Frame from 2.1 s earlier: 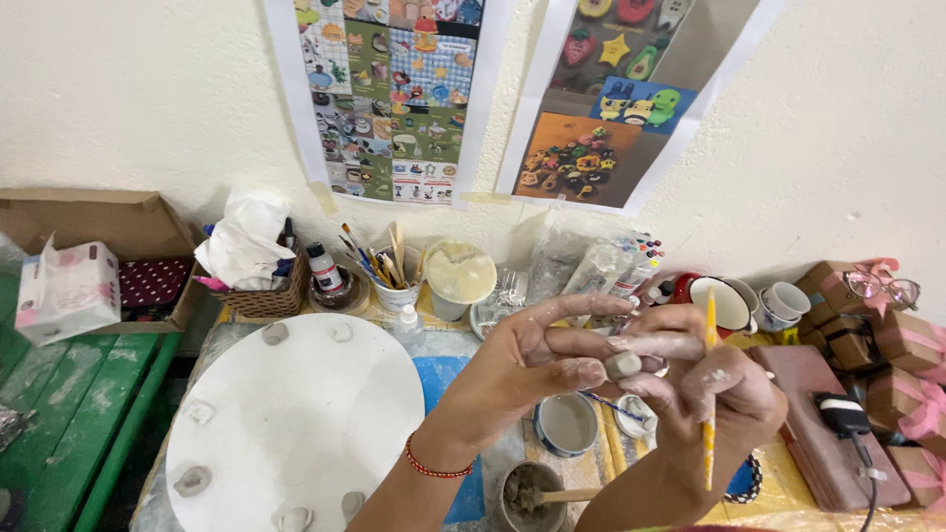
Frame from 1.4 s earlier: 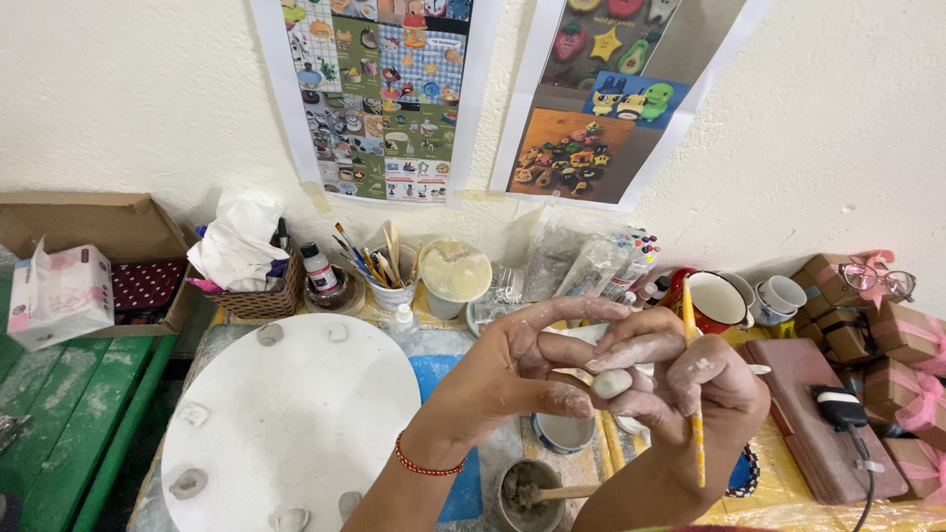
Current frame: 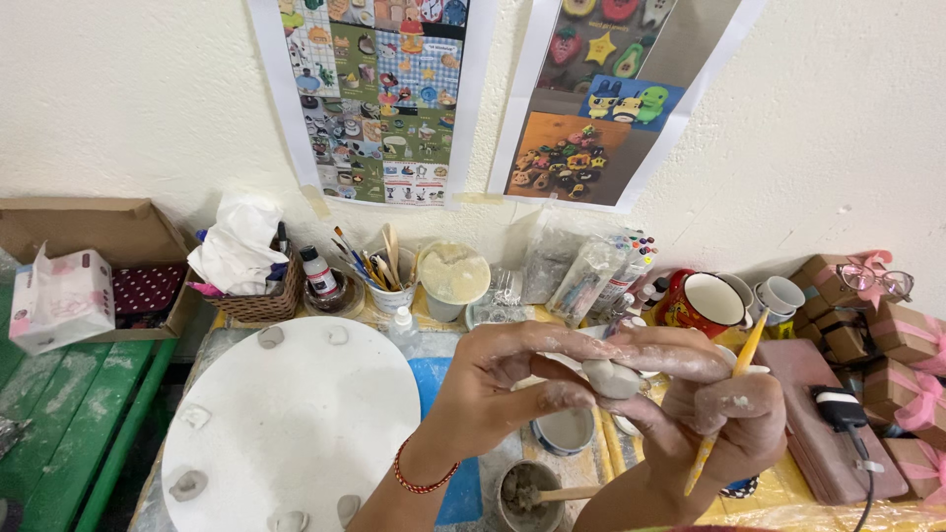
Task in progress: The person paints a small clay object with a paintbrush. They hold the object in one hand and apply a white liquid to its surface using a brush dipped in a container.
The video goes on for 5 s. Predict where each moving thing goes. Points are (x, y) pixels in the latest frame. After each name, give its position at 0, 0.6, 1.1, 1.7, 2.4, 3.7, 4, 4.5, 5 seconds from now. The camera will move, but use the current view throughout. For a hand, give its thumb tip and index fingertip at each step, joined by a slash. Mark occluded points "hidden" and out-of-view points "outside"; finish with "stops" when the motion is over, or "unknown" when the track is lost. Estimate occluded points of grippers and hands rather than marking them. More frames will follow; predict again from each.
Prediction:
small grey clay piece: (612, 380) (612, 393) (601, 337) (610, 336) (441, 420) (412, 407) (404, 406) (432, 418) (436, 415)
thin yellow paintbrush: (726, 403) (724, 405) (723, 384) (728, 349) hidden (391, 395) stops
left hand: (574, 393)/(591, 352) (586, 404)/(592, 370) (580, 362)/(596, 309) (591, 364)/(604, 327) (431, 430)/(452, 408) (396, 416)/(421, 394) (388, 415)/(414, 392) (432, 423)/(441, 407) (433, 424)/(441, 407)
right hand: (616, 396)/(698, 399) (625, 410)/(694, 403) (684, 405)/(676, 353) (693, 359)/(683, 323) (446, 385)/(469, 380) (368, 279)/(378, 272) (369, 258)/(375, 257) (387, 257)/(397, 258) (377, 258)/(384, 252)

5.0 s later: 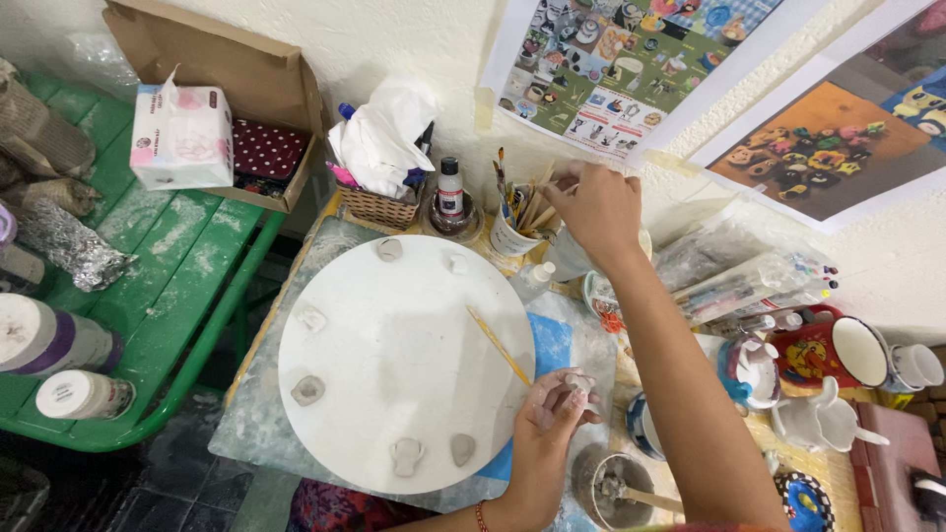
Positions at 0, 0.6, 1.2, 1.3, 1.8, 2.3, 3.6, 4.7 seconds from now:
small grey clay piece: (579, 384) (575, 388) (642, 463) (642, 459) (628, 444) (621, 423) (616, 414) (637, 434)
blue-handled paintbrush: (765, 446) (765, 446) (765, 446) (765, 446) (765, 446) (765, 446) (775, 415) (777, 460)
left hand: (578, 394)/(583, 377) (573, 395)/(580, 380) (637, 467)/(648, 450) (639, 466)/(648, 444) (627, 463)/(627, 436) (614, 439)/(623, 416) (616, 421)/(620, 403) (637, 444)/(638, 425)
right hand: (546, 190)/(551, 185) (565, 177)/(564, 168) (572, 355)/(576, 340) (605, 358)/(607, 351) (746, 427)/(761, 421) (770, 477)/(792, 478) (805, 450)/(814, 443) (763, 457)/(754, 444)

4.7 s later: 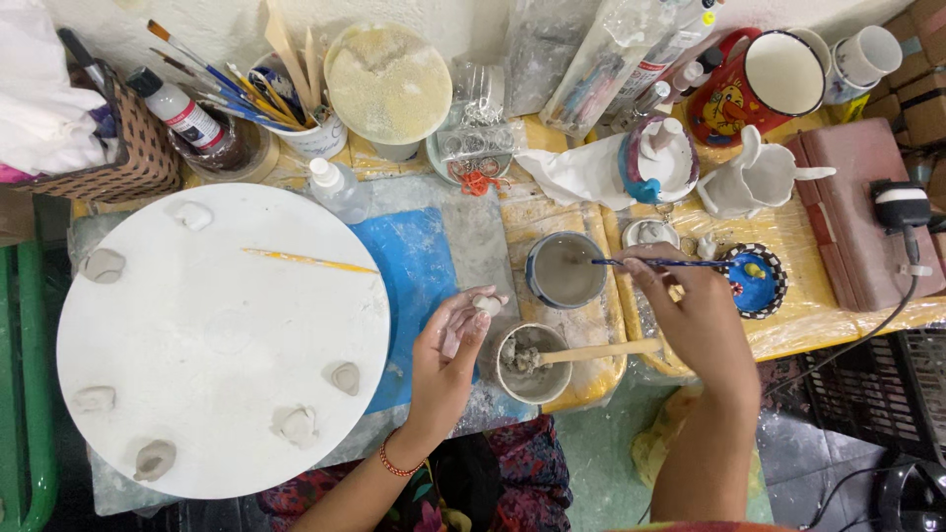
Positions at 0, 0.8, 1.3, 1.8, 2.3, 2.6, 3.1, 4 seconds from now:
small grey clay piece: (486, 304) (536, 280) (490, 293) (458, 297) (457, 300) (463, 306) (492, 335) (544, 201)
blue-handled paintbrush: (650, 262) (650, 247) (609, 239) (568, 240) (554, 273) (555, 292) (787, 270) hidden
blue and white water cup: (565, 269) (550, 269) (501, 268) (463, 277) (340, 264) stops
left hand: (484, 318)/(490, 292) (531, 286)/(543, 272) (488, 305)/(497, 286) (452, 313)/(459, 293) (455, 318)/(461, 291) (463, 321)/(465, 292) (487, 366)/(498, 302) (534, 257)/(563, 146)
right hand: (633, 266)/(627, 252) (638, 250)/(616, 252) (588, 251)/(563, 252) (555, 257)/(537, 248) (531, 275)/(525, 254) (536, 287)/(528, 264) (817, 266)/(764, 246) outside

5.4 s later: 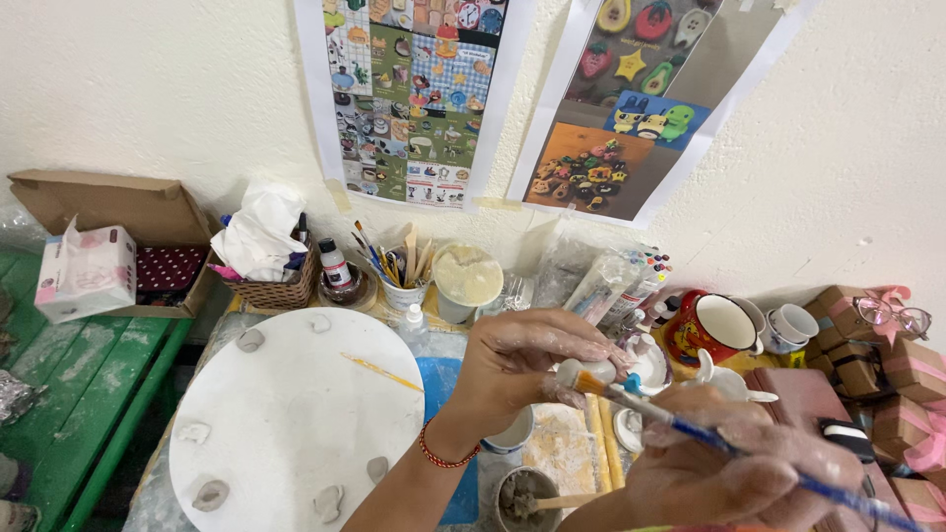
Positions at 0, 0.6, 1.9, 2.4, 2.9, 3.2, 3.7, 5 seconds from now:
small grey clay piece: (587, 374) (585, 372) (592, 355) (593, 358) (595, 370) (595, 381) (591, 374) (581, 355)
blue-handled paintbrush: (732, 449) (754, 453) (751, 450) (756, 457) (755, 446) (766, 450) (748, 467) (713, 446)
left hand: (584, 403)/(598, 352) (583, 404)/(595, 352) (575, 373)/(606, 335) (576, 373)/(608, 336) (590, 384)/(613, 353) (588, 398)/(611, 369) (587, 409)/(592, 358) (582, 387)/(575, 343)
right hand: (804, 440)/(761, 430) (810, 446)/(786, 434) (826, 462)/(770, 433) (849, 460)/(762, 438) (845, 449)/(769, 435) (846, 444)/(780, 438) (803, 489)/(726, 444) (801, 459)/(730, 424)

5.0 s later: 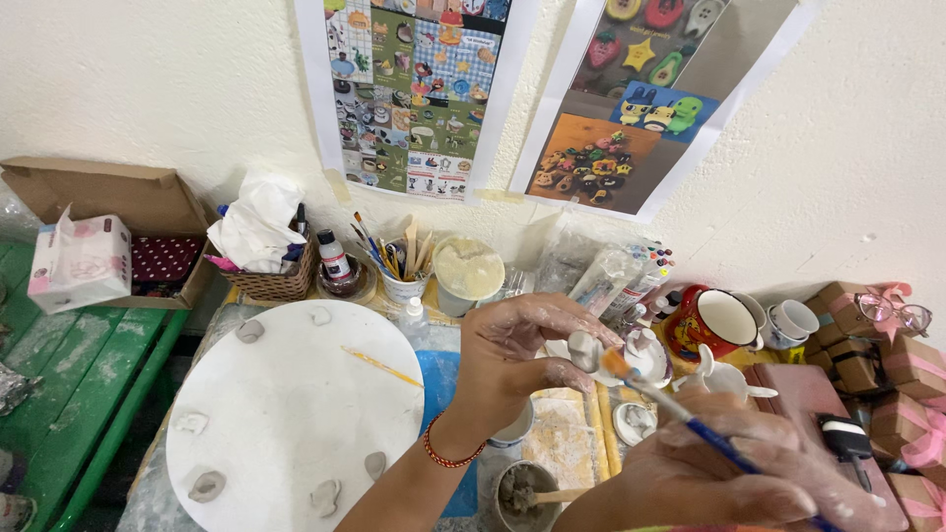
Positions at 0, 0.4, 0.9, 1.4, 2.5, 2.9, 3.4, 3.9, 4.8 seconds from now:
blue-handled paintbrush: (717, 442) (704, 439) (698, 443) (701, 442) (720, 454) (734, 445) (733, 448) (724, 446) (736, 448)
left hand: (584, 382)/(578, 338) (580, 383)/(572, 337) (581, 390)/(575, 342) (571, 386)/(571, 343) (581, 405)/(588, 354) (586, 400)/(579, 344) (592, 390)/(577, 343) (608, 387)/(591, 338) (585, 387)/(588, 342)
right hand: (807, 456)/(734, 420) (750, 422)/(715, 409) (810, 453)/(753, 429) (765, 443)/(728, 414) (782, 429)/(732, 426) (820, 455)/(733, 413) (817, 459)/(743, 419) (821, 460)/(758, 429) (792, 447)/(756, 432)

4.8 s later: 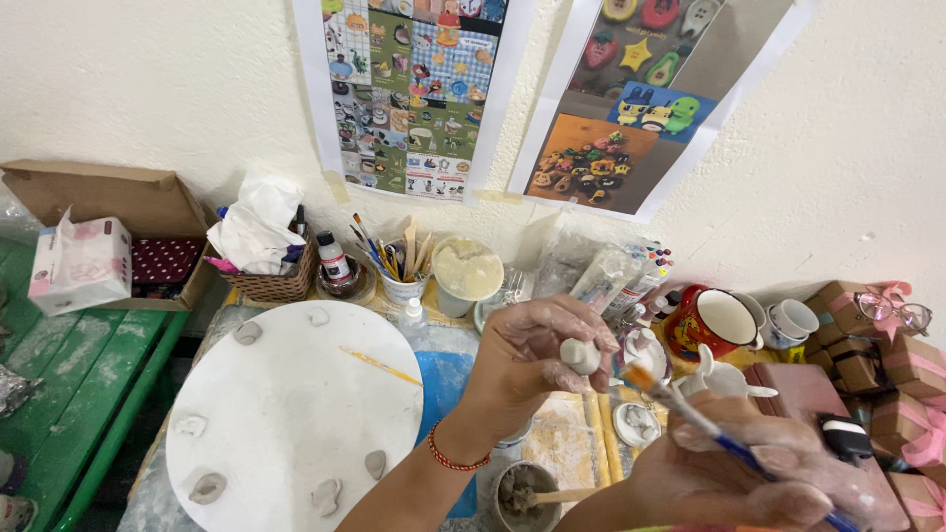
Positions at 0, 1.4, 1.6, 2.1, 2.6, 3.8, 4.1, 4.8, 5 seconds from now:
small grey clay piece: (579, 355) (605, 359) (610, 379) (612, 376) (612, 362) (595, 394) (590, 386) (575, 358) (588, 367)
blue-handled paintbrush: (735, 448) (752, 411) (766, 409) (798, 385) (800, 438) (777, 435) (779, 430) (779, 424) (784, 441)
left hand: (584, 387)/(586, 342) (595, 385)/(610, 311) (606, 395)/(614, 349) (609, 393)/(614, 353) (607, 379)/(606, 343) (597, 410)/(600, 374) (592, 413)/(598, 372) (568, 387)/(580, 349) (586, 383)/(590, 350)
right hand: (791, 448)/(755, 432) (618, 362)/(710, 401) (628, 382)/(712, 410) (834, 491)/(772, 390) (850, 463)/(789, 428) (812, 448)/(747, 409) (805, 438)/(740, 398) (791, 419)/(741, 404) (810, 442)/(750, 428)

